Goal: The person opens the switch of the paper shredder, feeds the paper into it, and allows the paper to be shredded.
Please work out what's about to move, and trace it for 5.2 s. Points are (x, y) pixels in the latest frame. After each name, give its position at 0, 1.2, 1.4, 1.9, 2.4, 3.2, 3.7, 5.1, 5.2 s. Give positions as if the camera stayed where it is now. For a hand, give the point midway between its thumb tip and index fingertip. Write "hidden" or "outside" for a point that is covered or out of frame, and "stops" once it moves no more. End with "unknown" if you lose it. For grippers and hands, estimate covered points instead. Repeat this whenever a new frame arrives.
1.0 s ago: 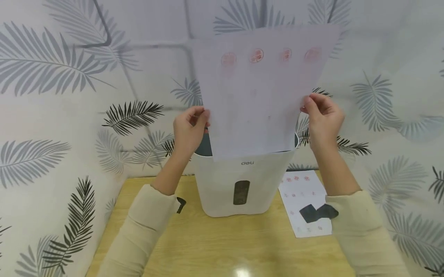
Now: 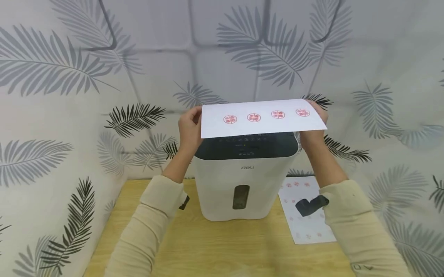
white paper with red stamps: (262, 120) (257, 121) (248, 123) (248, 142) (248, 142) (248, 142) (248, 142) hidden hidden
white paper with red stamps: (305, 215) (305, 215) (305, 215) (305, 215) (305, 215) (305, 215) (305, 215) (312, 208) (312, 208)
left hand: (210, 113) (210, 120) (211, 123) (199, 132) (197, 138) (197, 138) (198, 138) (196, 178) (199, 184)
right hand: (292, 106) (283, 117) (281, 120) (286, 133) (287, 137) (287, 136) (287, 137) (295, 228) (293, 231)

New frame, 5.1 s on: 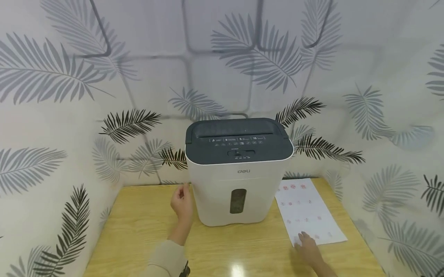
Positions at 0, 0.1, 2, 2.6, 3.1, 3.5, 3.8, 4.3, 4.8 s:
white paper with red stamps: (308, 210) (308, 210) (290, 242) (283, 241) (286, 246) (284, 245) (275, 239) (262, 207) (260, 161)
left hand: (193, 183) (195, 189) (256, 250) (244, 250) (247, 247) (246, 254) (243, 238) (231, 212) (222, 172)

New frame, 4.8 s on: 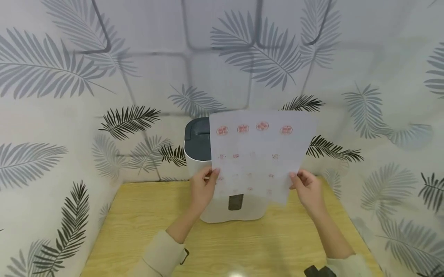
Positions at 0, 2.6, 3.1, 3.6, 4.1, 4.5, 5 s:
white paper with red stamps: (257, 156) (246, 134) (235, 125) stops
left hand: (221, 169) (206, 126) (195, 135) (192, 141) stops

